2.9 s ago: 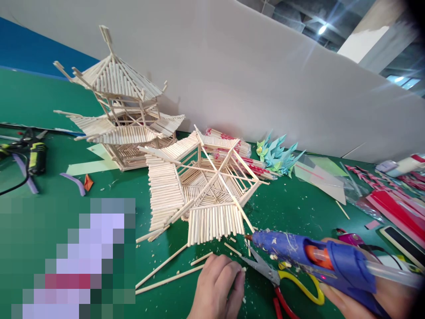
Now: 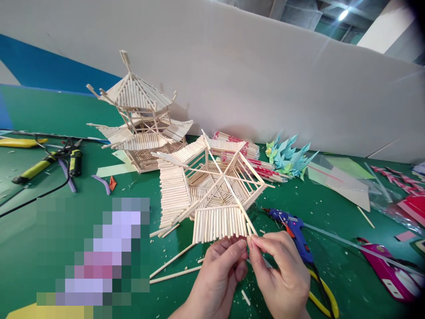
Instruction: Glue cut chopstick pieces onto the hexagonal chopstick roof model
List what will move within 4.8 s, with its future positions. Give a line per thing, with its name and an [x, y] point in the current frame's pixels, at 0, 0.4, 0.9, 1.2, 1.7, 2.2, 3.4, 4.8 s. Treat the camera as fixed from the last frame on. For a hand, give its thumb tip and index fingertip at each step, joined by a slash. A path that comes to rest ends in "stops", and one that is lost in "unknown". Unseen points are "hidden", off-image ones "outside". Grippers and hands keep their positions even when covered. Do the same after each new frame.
left hand: [246, 241]/[247, 248] [245, 237]/[245, 246] [243, 235]/[244, 249] [244, 238]/[245, 250] [243, 237]/[248, 246] [253, 236]/[254, 240] [241, 236]/[243, 246] [210, 267]/[209, 274]
right hand: [254, 246]/[252, 243] [254, 245]/[250, 240] [254, 243]/[252, 242] [253, 241]/[255, 243] [249, 239]/[259, 228] [247, 247]/[252, 232] [253, 239]/[247, 230] [263, 296]/[261, 280]

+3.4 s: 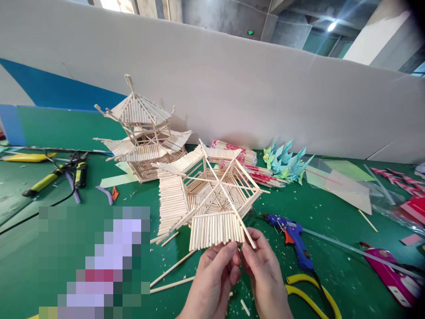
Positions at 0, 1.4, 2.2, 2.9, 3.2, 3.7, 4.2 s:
long wooden chopstick: [179, 283] [179, 283] [204, 277] outside [258, 308] [254, 290] [259, 287]
left hand: [236, 242]/[238, 252] [208, 275]/[208, 282] [198, 279]/[196, 284] [253, 295]/[248, 310] [261, 303]/outside [256, 276]/[256, 293] [261, 270]/[263, 286]
right hand: [248, 244]/[242, 236] [261, 304]/[259, 287] [257, 308]/[254, 289] [261, 296]/[248, 291] [256, 272]/[259, 291] [261, 252]/[255, 236] [258, 251]/[250, 237]

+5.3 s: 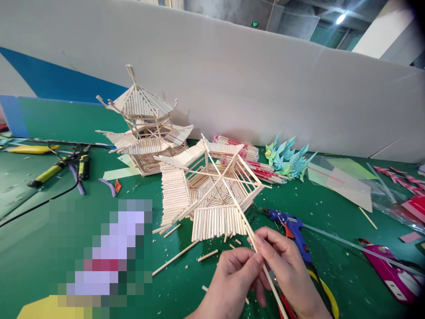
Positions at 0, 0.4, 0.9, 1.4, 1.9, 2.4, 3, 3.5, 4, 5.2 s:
long wooden chopstick: [267, 275] [267, 274] [264, 273] [264, 273] [259, 273] [259, 270] [259, 268] stops
left hand: [266, 251]/[270, 284] [267, 252]/[267, 279] [263, 253]/[264, 276] [264, 256]/[265, 281] [261, 255]/[261, 274] [259, 246]/[261, 261] [256, 244]/[265, 261] [256, 237]/[262, 251] [255, 234]/[266, 248] [254, 235]/[265, 244]
right hand: [256, 238]/[257, 255] [252, 239]/[255, 254] [252, 240]/[256, 256] [252, 242]/[254, 257] [250, 241]/[252, 254] [257, 237]/[253, 247] [254, 231]/[253, 246] [255, 232]/[253, 245] [254, 230]/[252, 241] [254, 231]/[252, 241]

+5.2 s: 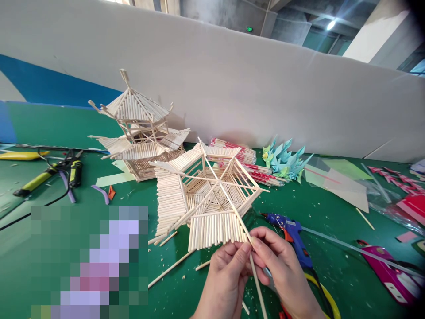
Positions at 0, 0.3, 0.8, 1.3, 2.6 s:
long wooden chopstick: [256, 278] [256, 279] [256, 280] [257, 279] [255, 292]
left hand: [254, 242]/[265, 252] [253, 243]/[266, 253] [252, 244]/[264, 252] [255, 244]/[264, 253] [253, 257]/[259, 262]
right hand: [252, 238]/[252, 249] [252, 238]/[250, 248] [253, 238]/[251, 246] [253, 237]/[251, 247] [271, 237]/[260, 241]

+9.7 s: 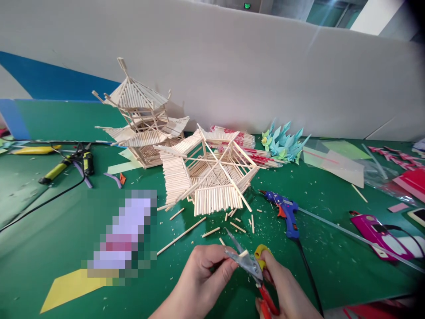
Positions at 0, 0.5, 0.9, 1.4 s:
red and yellow handled scissors: [256, 269] [261, 261] [265, 252] [263, 252]
long wooden chopstick: [239, 257] [200, 266] [173, 256] [176, 244]
left hand: [239, 262]/[246, 274] [222, 249]/[223, 263] [214, 237]/[218, 236] [214, 231]/[218, 228]
right hand: [266, 307]/[256, 252] [268, 281]/[263, 265] [283, 256]/[279, 240] [248, 201]/[248, 199]

